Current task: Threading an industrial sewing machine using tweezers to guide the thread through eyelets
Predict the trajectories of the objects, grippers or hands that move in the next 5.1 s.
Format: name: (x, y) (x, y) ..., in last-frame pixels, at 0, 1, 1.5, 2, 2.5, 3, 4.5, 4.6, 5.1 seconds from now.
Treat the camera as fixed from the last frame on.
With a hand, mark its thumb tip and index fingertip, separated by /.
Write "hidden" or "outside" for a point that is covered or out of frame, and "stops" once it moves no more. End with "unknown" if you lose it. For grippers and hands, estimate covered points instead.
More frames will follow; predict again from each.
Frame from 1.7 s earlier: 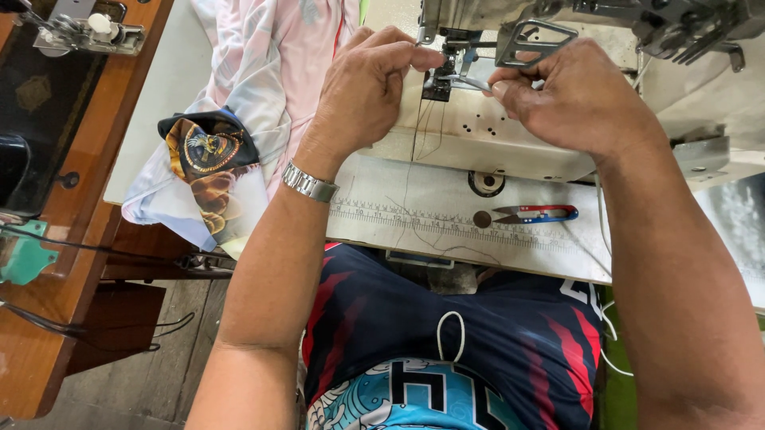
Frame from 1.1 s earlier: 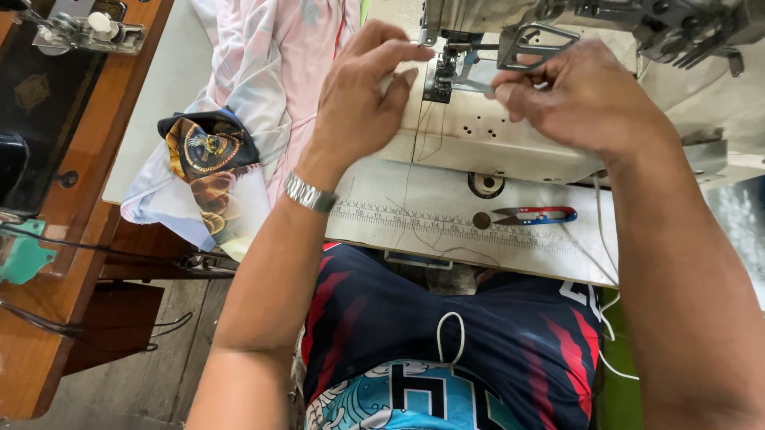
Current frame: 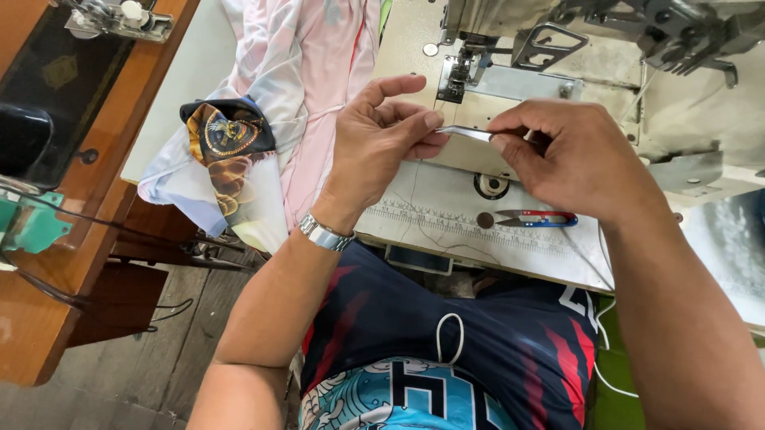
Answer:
metal tweezers: (480, 135) (495, 133) (487, 134) (488, 140) (487, 106) stops
thin dark sewing thread: (440, 124) (452, 119) (451, 116) (459, 118) (453, 135) stops
left hand: (437, 115)/(425, 88) (448, 105)/(431, 80) (446, 107)/(432, 91) (419, 98)/(427, 86) (414, 80)/(455, 67) (417, 81)/(452, 72) (414, 82)/(452, 73) stops
right hand: (500, 140)/(489, 130) (497, 140)/(490, 127) (490, 139)/(487, 139) (489, 150)/(489, 144) (490, 116)/(491, 131) stops

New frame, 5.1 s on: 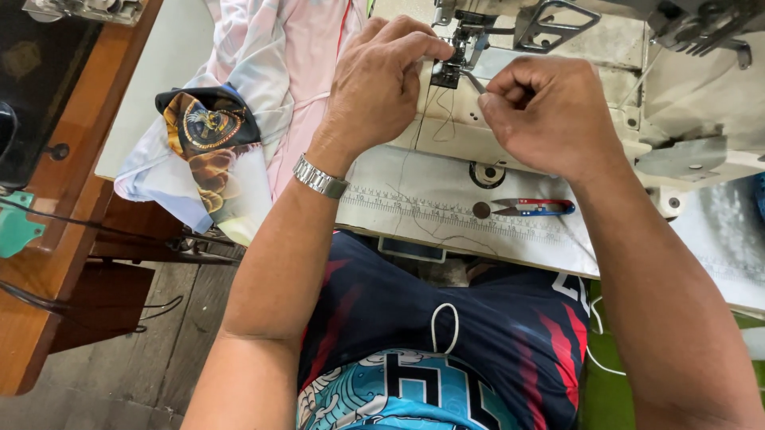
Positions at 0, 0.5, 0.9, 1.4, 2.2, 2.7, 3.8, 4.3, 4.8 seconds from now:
left hand: (403, 67)/(448, 56) (403, 68)/(447, 57) (407, 66)/(446, 56) (381, 41)/(403, 17) (326, 76)/(320, 45) stops

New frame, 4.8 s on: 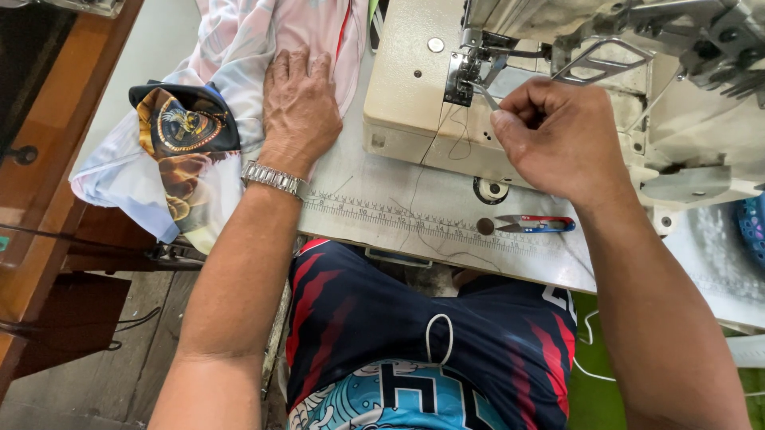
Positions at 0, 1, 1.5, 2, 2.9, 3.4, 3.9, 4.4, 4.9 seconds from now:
metal tweezers: (491, 103) (491, 102) (491, 101) (491, 101) (491, 98) (490, 97) (490, 97) (489, 96) (402, 208)
left hand: (328, 84)/(324, 52) (328, 84)/(325, 52) (329, 84)/(324, 51) (328, 84)/(324, 52) (329, 83)/(325, 52) (329, 84)/(324, 51) (329, 85)/(324, 52) (329, 85)/(324, 51) (414, 211)/(442, 184)
right hand: (500, 118)/(498, 132) (501, 117)/(499, 130) (498, 117)/(496, 128) (499, 115)/(497, 129) (501, 111)/(499, 129) (501, 111)/(499, 128) (500, 111)/(500, 125) (499, 111)/(500, 128) (425, 227)/(422, 220)

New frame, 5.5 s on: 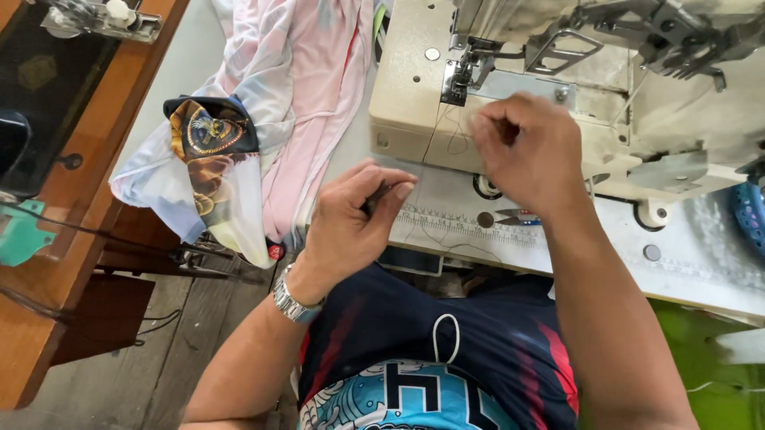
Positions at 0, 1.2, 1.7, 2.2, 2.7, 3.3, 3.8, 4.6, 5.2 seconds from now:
metal tweezers: (368, 208) (422, 140) (453, 144) (446, 145) (446, 141) (461, 182) (428, 170) (379, 154) (369, 163)
red and blue thread snips: (524, 217) (522, 218) (529, 200) (522, 197) (519, 190) (502, 207) hidden hidden hidden
thin dark sewing thread: (457, 134) (487, 180) (517, 190) (505, 194) (504, 191) (460, 135) (464, 133) (472, 129) (486, 122)
left hand: (411, 187)/(415, 180) (466, 148)/(468, 159) (487, 156)/(488, 172) (470, 150)/(478, 170) (484, 160)/(470, 177) (463, 174)/(479, 184) (463, 233)/(473, 237) (379, 165)/(390, 135) (391, 166)/(412, 147)
right hand: (468, 124)/(471, 116) (534, 219)/(529, 215) (522, 202)/(526, 209) (519, 206)/(517, 198) (507, 194)/(513, 198) (514, 207)/(506, 195) (444, 222)/(429, 191) (482, 141)/(481, 126) (458, 151)/(457, 156)

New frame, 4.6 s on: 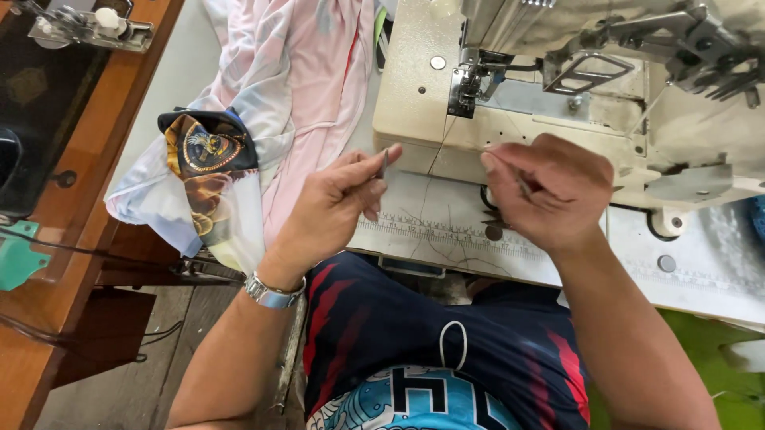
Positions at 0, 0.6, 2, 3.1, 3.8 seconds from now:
metal tweezers: (381, 170) (371, 181) (426, 177) (397, 66) (397, 63)
thin dark sewing thread: (480, 146) (496, 139) (465, 172) (473, 157) (472, 155)
left hand: (381, 180)/(393, 149) (395, 184)/(416, 164) (425, 171)/(427, 181) (442, 87)/(430, 87) (446, 85)/(430, 84)
right hand: (491, 158)/(491, 143) (466, 169)/(466, 176) (463, 172)/(467, 188) (515, 128)/(522, 143) (512, 127)/(518, 142)

